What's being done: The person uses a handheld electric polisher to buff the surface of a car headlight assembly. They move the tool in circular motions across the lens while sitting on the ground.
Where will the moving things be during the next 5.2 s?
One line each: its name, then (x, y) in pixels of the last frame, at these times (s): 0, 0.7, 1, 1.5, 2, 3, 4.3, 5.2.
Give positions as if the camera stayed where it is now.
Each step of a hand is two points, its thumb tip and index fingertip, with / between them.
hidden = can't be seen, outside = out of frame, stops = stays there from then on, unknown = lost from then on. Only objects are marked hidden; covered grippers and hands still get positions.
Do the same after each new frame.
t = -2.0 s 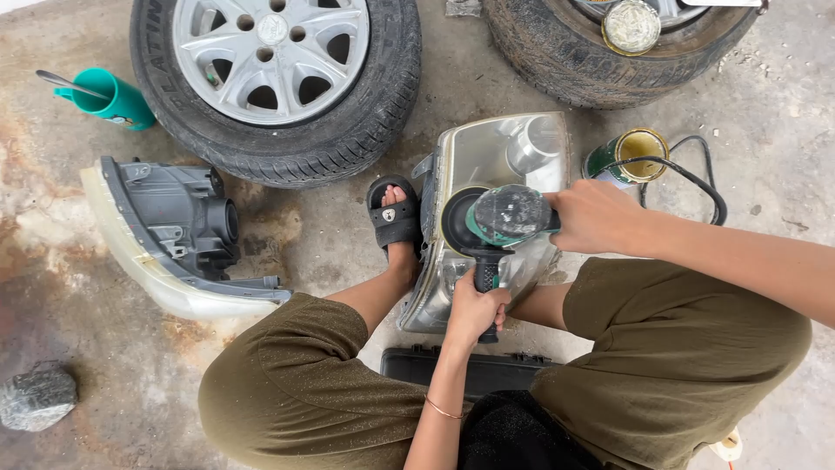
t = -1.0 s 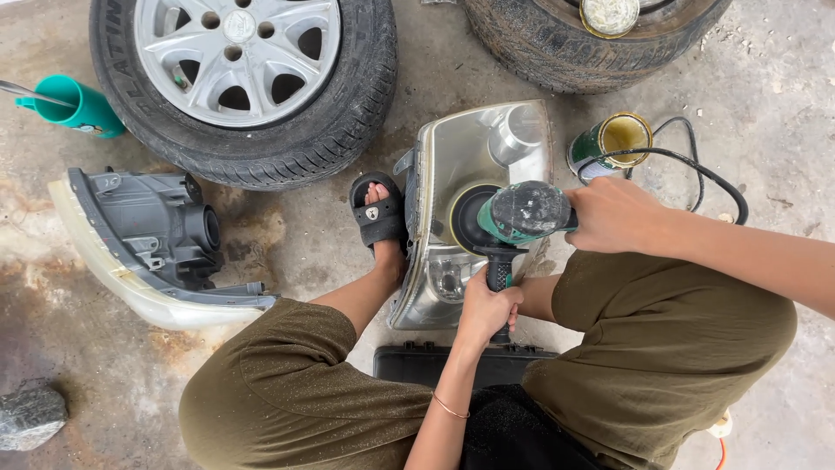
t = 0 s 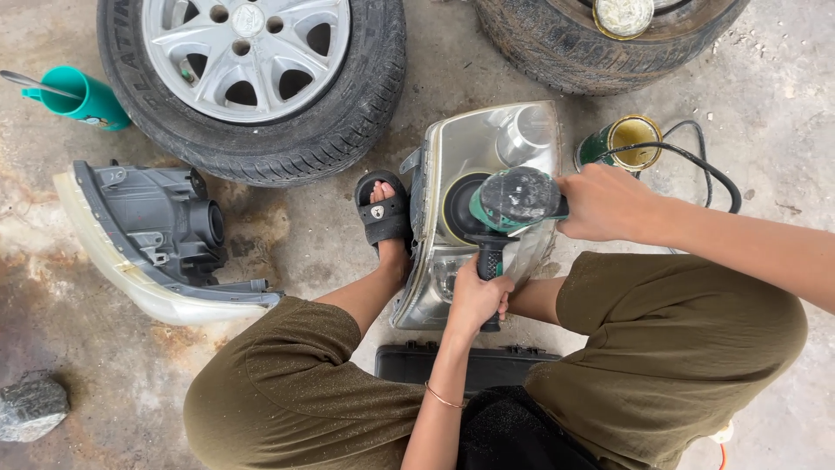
green and black electric polisher: (509, 205) (506, 209) (520, 185) (534, 146) (543, 107) (486, 74) (569, 69) (612, 97)
left hand: (509, 286)/(505, 277) (507, 288)/(503, 280) (517, 268)/(514, 258) (530, 232)/(526, 224) (530, 191)/(528, 183) (487, 156)/(479, 151) (539, 149)/(535, 146) (570, 171)/(566, 165)
right hand: (568, 220)/(581, 213) (562, 222)/(583, 218) (576, 197)/(598, 194) (581, 170)/(614, 163) (600, 136)/(628, 117) (545, 98)/(564, 79) (604, 113)/(631, 94) (640, 145)/(678, 128)

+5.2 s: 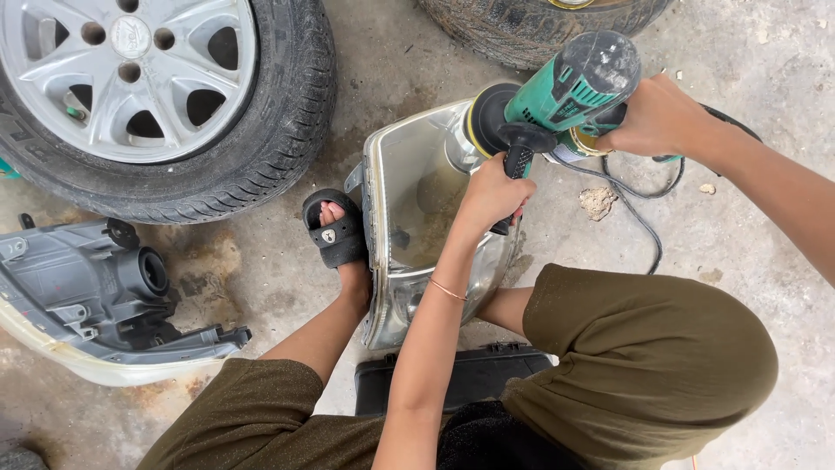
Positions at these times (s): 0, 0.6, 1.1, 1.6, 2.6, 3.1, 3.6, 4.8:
green and black electric polisher: (561, 98) (559, 161) (547, 203) (544, 221) (551, 226) (530, 234) (460, 252) (436, 288)
left hand: (521, 193)/(516, 185) (528, 257)/(527, 246) (521, 299)/(517, 284) (518, 317)/(515, 301) (527, 324)/(523, 310) (515, 331)/(510, 315) (465, 336)/(460, 322) (474, 365)/(468, 352)
right hand: (599, 144)/(639, 125) (600, 204)/(615, 185) (592, 242)/(609, 226) (579, 260)/(607, 243) (581, 264)/(600, 244) (569, 264)/(590, 247) (514, 271)/(528, 253) (512, 290)/(507, 288)

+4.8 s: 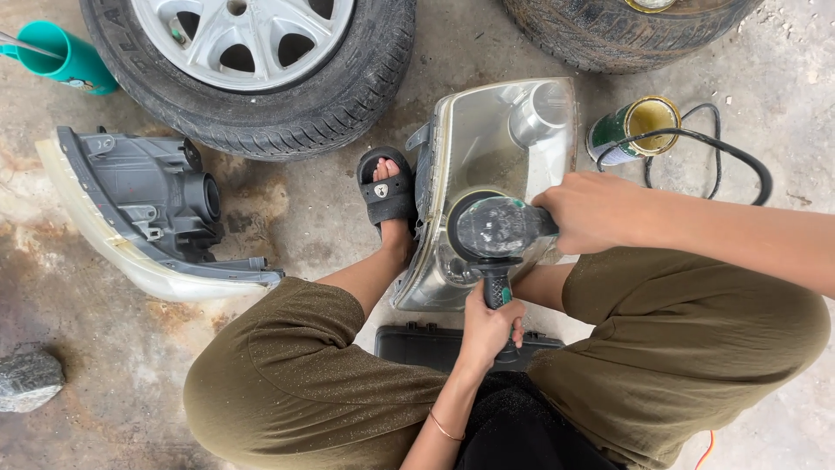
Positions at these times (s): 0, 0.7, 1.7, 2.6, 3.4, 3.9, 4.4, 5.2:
green and black electric polisher: (496, 228) (477, 206) (461, 195) (521, 205) (546, 119) (559, 65) (589, 32) (628, 29)
left hand: (518, 309)/(513, 297) (495, 284)/(490, 274) (479, 272)/(477, 259) (517, 288)/(515, 273) (535, 213)/(533, 203) (540, 160)/(536, 152) (558, 129)/(554, 123) (581, 111)/(576, 105)
right hand: (576, 230)/(569, 230) (552, 216)/(547, 209) (539, 200)/(526, 196) (586, 219)/(594, 217) (592, 150)/(620, 142) (605, 102)/(627, 95) (630, 75)/(643, 76) (655, 91)/(663, 92)

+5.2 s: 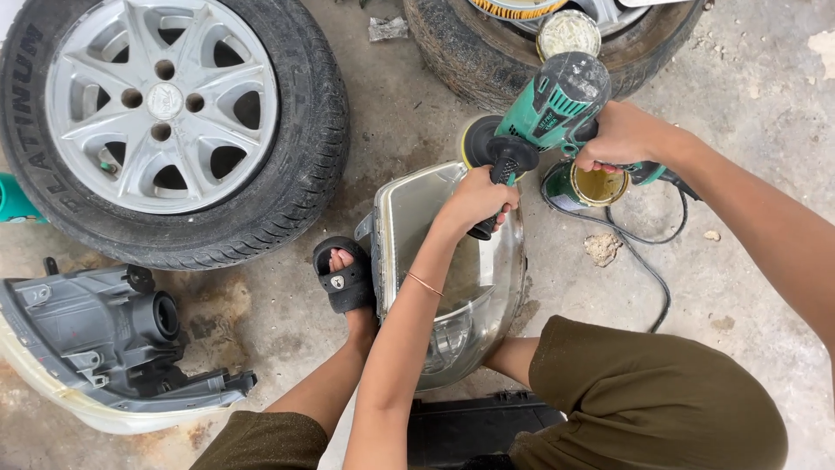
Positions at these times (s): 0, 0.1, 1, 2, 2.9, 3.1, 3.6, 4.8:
green and black electric polisher: (548, 115) (547, 115) (561, 192) (544, 264) (566, 288) (566, 288) (561, 292) (388, 325)
left hand: (514, 204)/(510, 196) (512, 208)/(508, 199) (522, 283)/(518, 270) (513, 363)/(511, 347) (535, 388)/(531, 369) (538, 388)/(532, 368) (534, 389)/(530, 370) (432, 401)/(423, 386)
right hand: (589, 164)/(599, 163) (589, 170)/(596, 169) (602, 244)/(609, 246) (585, 305)/(588, 291) (586, 319)/(597, 307) (587, 319)/(596, 305) (590, 323)/(601, 309) (452, 332)/(459, 324)

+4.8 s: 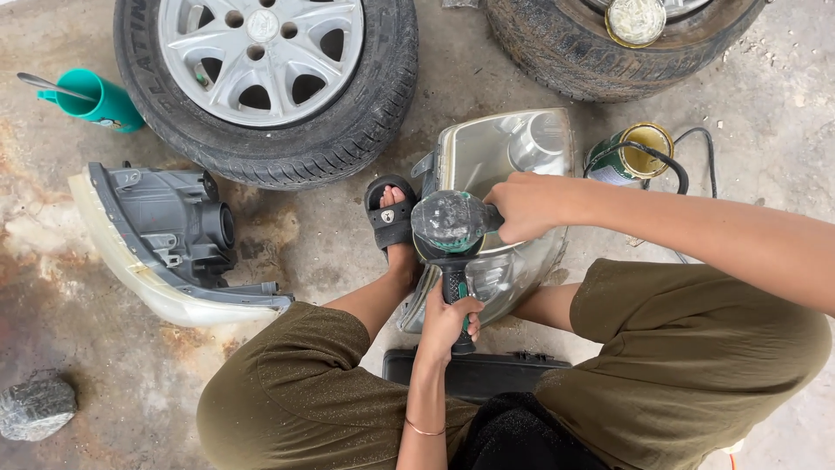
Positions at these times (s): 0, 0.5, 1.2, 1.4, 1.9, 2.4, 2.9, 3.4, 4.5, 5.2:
green and black electric polisher: (451, 226) (455, 168) (513, 166) (518, 163) (548, 149) (549, 134) (515, 98) (576, 82) (544, 87) (481, 91)
left hand: (481, 302)/(473, 291) (483, 250)/(473, 239) (498, 254)/(497, 241) (479, 248)/(477, 238) (484, 211)/(483, 180) (467, 182)/(468, 155) (447, 158)/(452, 141) (504, 143)/(502, 122) (472, 149)/(475, 138) (424, 161)/(428, 137)
right hand: (515, 230)/(519, 228) (522, 177)/(521, 173) (567, 202)/(569, 199) (564, 215)/(566, 212) (576, 206)/(584, 208) (561, 197)/(565, 203) (536, 156)/(540, 162) (595, 141)/(598, 143) (564, 147)/(569, 147) (512, 148)/(516, 152)

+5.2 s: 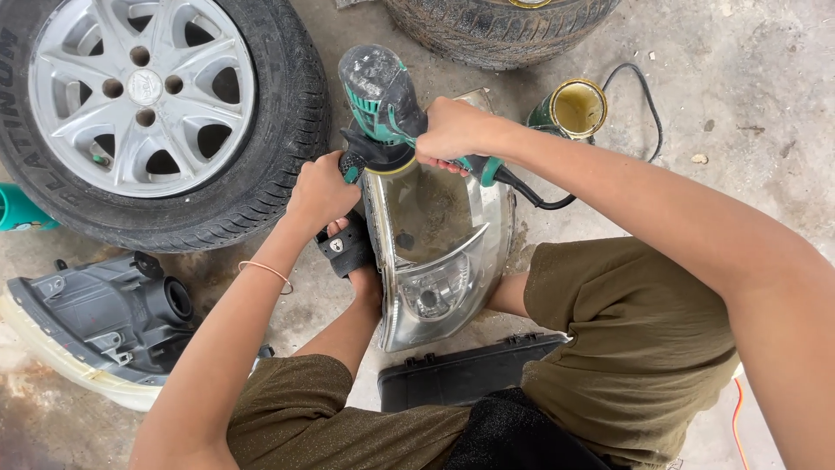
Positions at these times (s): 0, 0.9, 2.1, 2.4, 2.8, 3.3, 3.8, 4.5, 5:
green and black electric polisher: (382, 107) (491, 112) (415, 149) (416, 151) (420, 153) (428, 159) (433, 170) (444, 186) (455, 185)
left hand: (349, 193)/(350, 164) (428, 192)/(427, 161) (372, 237)/(372, 204) (373, 239)/(371, 203) (378, 240)/(378, 207) (391, 249)/(390, 224) (403, 265)/(401, 241) (426, 286)/(421, 255) (437, 283)/(432, 257)
right hand: (429, 161)/(435, 164) (523, 176)/(528, 175) (465, 204)/(465, 202) (466, 207)/(467, 202) (471, 209)/(470, 201) (483, 216)/(484, 212) (488, 221)/(495, 220) (505, 226)/(509, 220) (517, 221)/(520, 215)

